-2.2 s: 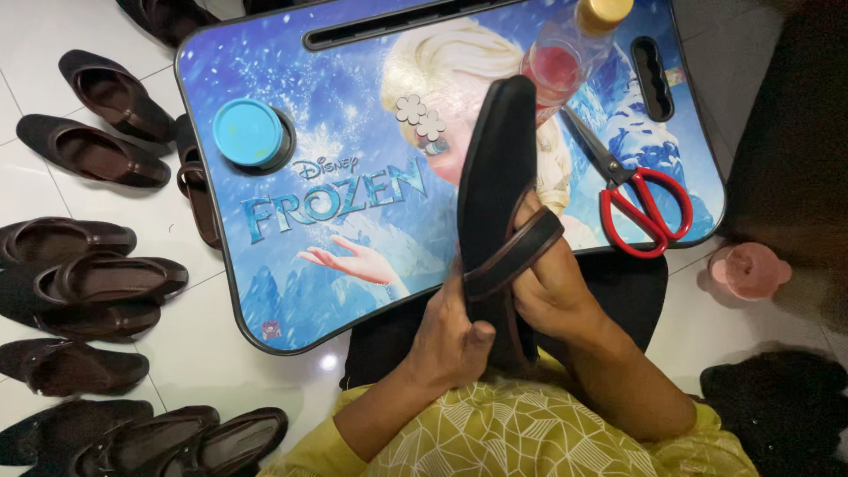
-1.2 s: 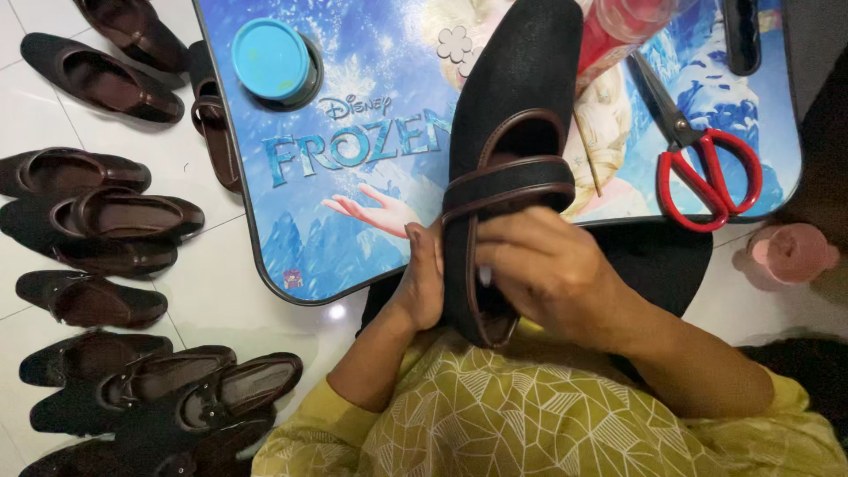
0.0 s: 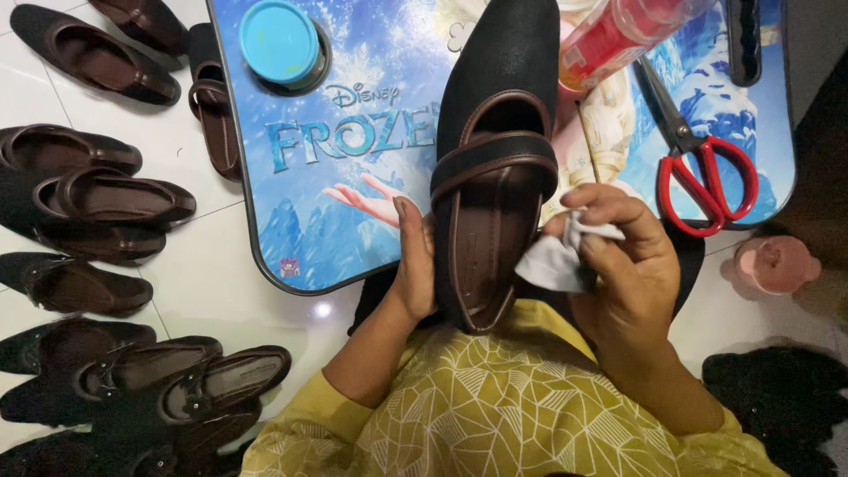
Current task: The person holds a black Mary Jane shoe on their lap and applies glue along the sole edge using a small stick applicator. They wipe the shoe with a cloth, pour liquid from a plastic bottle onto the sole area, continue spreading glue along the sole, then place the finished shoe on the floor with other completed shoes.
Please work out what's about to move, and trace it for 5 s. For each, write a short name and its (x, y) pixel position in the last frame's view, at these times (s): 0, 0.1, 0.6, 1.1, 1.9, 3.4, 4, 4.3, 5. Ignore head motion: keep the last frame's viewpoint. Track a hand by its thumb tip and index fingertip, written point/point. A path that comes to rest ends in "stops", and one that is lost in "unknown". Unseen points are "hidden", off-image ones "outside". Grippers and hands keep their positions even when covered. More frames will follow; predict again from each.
black Mary Jane shoe with brown trim: (496, 156) (488, 156) (484, 163) (472, 163) (467, 155) (464, 181) (468, 173) (471, 173) (497, 160)
small pale grey cloth: (562, 254) (540, 246) (515, 261) (494, 274) (562, 241) (535, 236) (533, 266) (530, 267) (530, 283)
left hand: (398, 203)/(479, 193) (396, 210)/(438, 186) (430, 231)/(461, 176) (462, 208)/(419, 148) (479, 238)/(435, 161) (408, 205)/(489, 215) (417, 196)/(496, 210) (419, 195)/(499, 202) (452, 181)/(507, 166)
right hand: (577, 249)/(586, 226) (556, 267)/(557, 223) (497, 261)/(490, 242) (502, 320)/(484, 305) (563, 268)/(592, 239) (551, 242)/(553, 229) (496, 298)/(494, 297) (507, 293)/(506, 294) (514, 278)/(514, 289)

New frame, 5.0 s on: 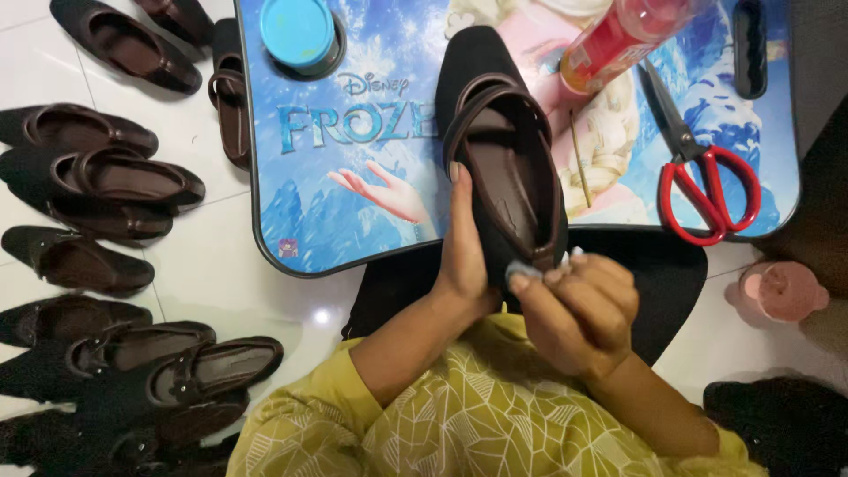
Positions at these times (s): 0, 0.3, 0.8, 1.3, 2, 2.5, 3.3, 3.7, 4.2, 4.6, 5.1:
black Mary Jane shoe with brown trim: (501, 156) (511, 153) (499, 154) (461, 161) (438, 166) (438, 178) (453, 176) (443, 177) (460, 163) (459, 158) (459, 167)
small pale grey cloth: (525, 273) (548, 261) (549, 268) (520, 271) (480, 265) (445, 264) (527, 223) outside outside hidden hidden
plastic bottle with red label and yellow cap: (620, 40) (620, 40) (620, 40) (620, 40) (620, 40) (620, 40) (620, 40) (620, 40) (644, 10) (683, 55) (742, 27)
left hand: (455, 173)/(511, 164) (474, 176)/(482, 156) (449, 168)/(533, 174) (441, 199)/(487, 172) (379, 191)/(434, 170) (378, 198)/(434, 180) (403, 193)/(456, 186) (392, 177)/(386, 162) (415, 189)/(389, 137) (496, 218)/(461, 204) (454, 209)/(441, 201)
right hand: (510, 269)/(508, 277) (565, 263)/(568, 259) (547, 271)/(560, 264) (530, 273)/(539, 263) (499, 275)/(495, 262) (463, 281)/(451, 261) (537, 212)/(524, 198) outside outside outside/(835, 27) outside

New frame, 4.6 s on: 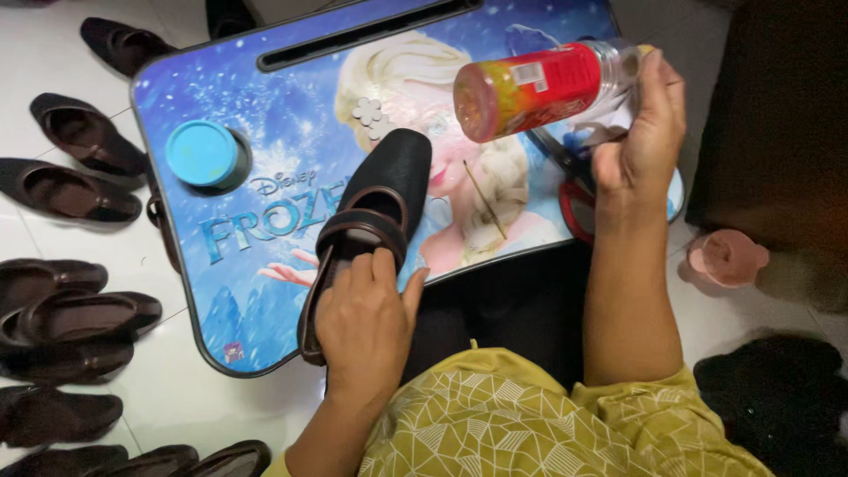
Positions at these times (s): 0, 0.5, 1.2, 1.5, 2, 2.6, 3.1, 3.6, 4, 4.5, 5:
black Mary Jane shoe with brown trim: (374, 228) (368, 239) (366, 261) (368, 260) (370, 259) (367, 261) (369, 261) (376, 255) (368, 259) (352, 215) (360, 213)
small pale grey cloth: hidden hidden (409, 275) (392, 288) hidden hidden hidden (421, 300) (411, 302) (500, 275) (566, 194)
plastic bottle with red label and yellow cap: (550, 90) (558, 73) (496, 112) stops
left hand: (423, 272)/(387, 268) (371, 279)/(361, 274) (356, 285)/(368, 273) (358, 285)/(368, 279) (362, 281)/(372, 280) (358, 280)/(367, 268) (360, 280)/(367, 270) (365, 295)/(358, 310) (368, 312)/(361, 336) (365, 238)/(384, 245) (409, 260)/(407, 247)
right hand: (666, 48)/(653, 46) (643, 30)/(683, 36) (425, 275)/(407, 260) (404, 294)/(392, 283) (413, 315)/(391, 296) (415, 215)/(393, 203) (416, 228)/(393, 217) (437, 302)/(420, 293) (429, 308)/(416, 297) (507, 264)/(509, 248) (487, 215)/(497, 193)

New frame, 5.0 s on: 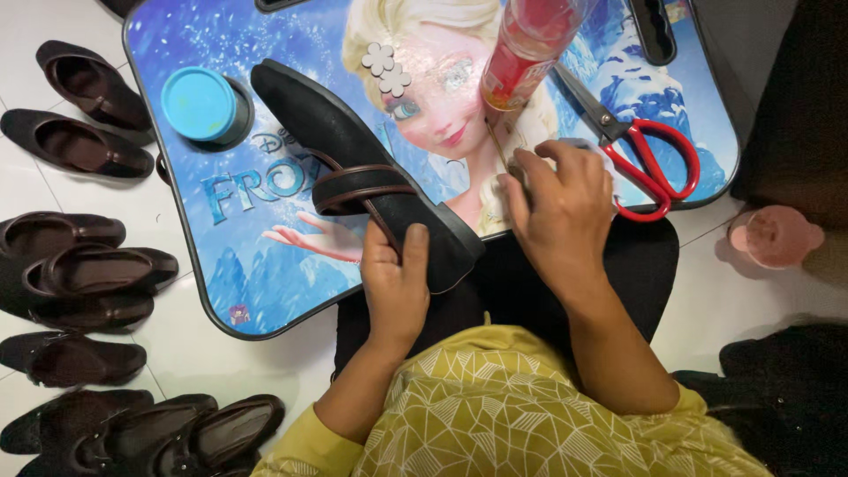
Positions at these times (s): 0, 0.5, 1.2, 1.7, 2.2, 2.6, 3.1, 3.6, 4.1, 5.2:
small pale grey cloth: (599, 159) (589, 177) stops
thin wooden applicator stick: (500, 148) (516, 214) (491, 237) (485, 237) (482, 232) (481, 234) (477, 244) (488, 243) (484, 243) (493, 239)
left hand: (419, 228)/(418, 213) (442, 230)/(436, 214) (440, 225)/(438, 212) (439, 227)/(437, 210) (438, 229)/(436, 214) (438, 228)/(436, 215) (438, 225)/(436, 210) (420, 206)/(419, 194) (423, 204)/(424, 192) (418, 198)/(419, 184)
right hand: (507, 181)/(520, 156) (538, 236)/(539, 225) (514, 251)/(513, 243) (505, 248)/(504, 242) (497, 248)/(499, 242) (497, 247)/(501, 243) (493, 255)/(498, 251) (501, 258)/(506, 252) stops

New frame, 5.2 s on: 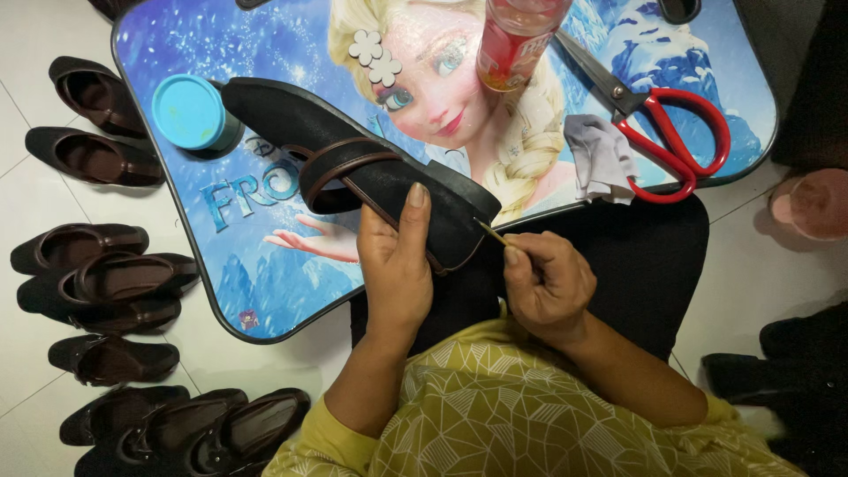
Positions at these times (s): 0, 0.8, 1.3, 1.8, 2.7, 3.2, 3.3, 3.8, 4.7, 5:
small pale grey cloth: (600, 158) (600, 158) (600, 158) (610, 133) (491, 185) (514, 204) (463, 243) (535, 215) (490, 213) (503, 240)
thin wooden applicator stick: (494, 235) (484, 246) (527, 162) (554, 165) stops
left hand: (415, 194)/(416, 179) (423, 199)/(422, 186) (440, 212)/(435, 192) (442, 211)/(438, 200) (445, 209)/(441, 196) (444, 208)/(442, 197) (445, 208)/(441, 197) (446, 207)/(442, 194) (446, 206)/(444, 195) (439, 199)/(436, 181)
right hand: (506, 251)/(512, 244) (503, 255)/(510, 251) (563, 151)/(569, 137) (620, 143)/(626, 132) (482, 187)/(485, 169) (495, 210)/(501, 199) (474, 235)/(481, 224) (504, 201)/(509, 193) (495, 226)/(497, 213) (516, 245)/(515, 236)

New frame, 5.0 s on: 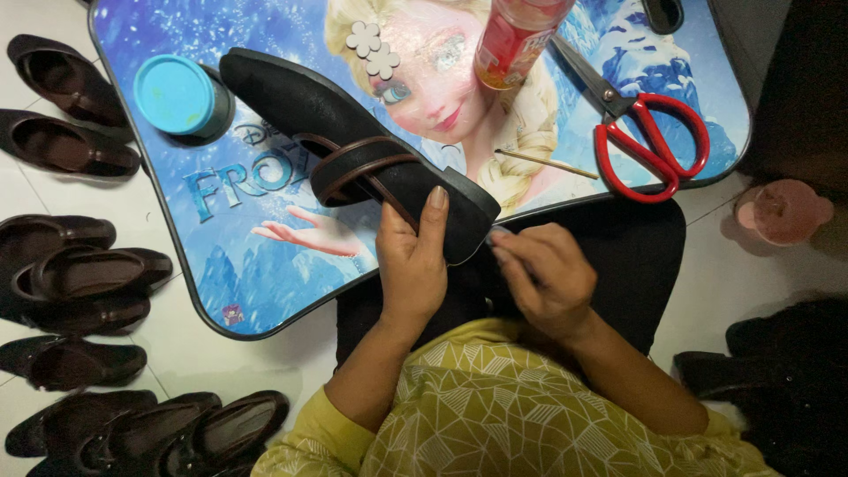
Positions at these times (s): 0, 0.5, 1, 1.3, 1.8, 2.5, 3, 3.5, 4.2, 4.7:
black Mary Jane shoe with brown trim: (360, 154) (342, 180) (360, 174) (360, 174) (381, 156) (383, 155) (382, 154) stops
small pale grey cloth: (496, 236) (508, 250) (616, 158) (602, 123) stops
thin wooden applicator stick: (546, 163) (546, 163) (546, 163) (519, 156) (537, 199) (491, 216) (493, 211) (506, 212) (482, 238) (491, 234)
left hand: (434, 193)/(431, 175) (344, 191)/(360, 172) (386, 209)/(399, 212) (385, 219)/(398, 225) (444, 186)/(439, 180) (442, 188)/(434, 171) (443, 189)/(436, 175) (439, 191)/(432, 180) (424, 186)/(420, 175) (423, 184)/(422, 174)
right hand: (508, 241)/(508, 231) (533, 239)/(537, 221) (631, 137)/(637, 113) (524, 165)/(527, 150) (551, 220)/(555, 208) (515, 231)/(517, 216) (510, 230)/(514, 216) (519, 234)/(525, 219) (502, 254)/(508, 242) (505, 250)/(512, 240)

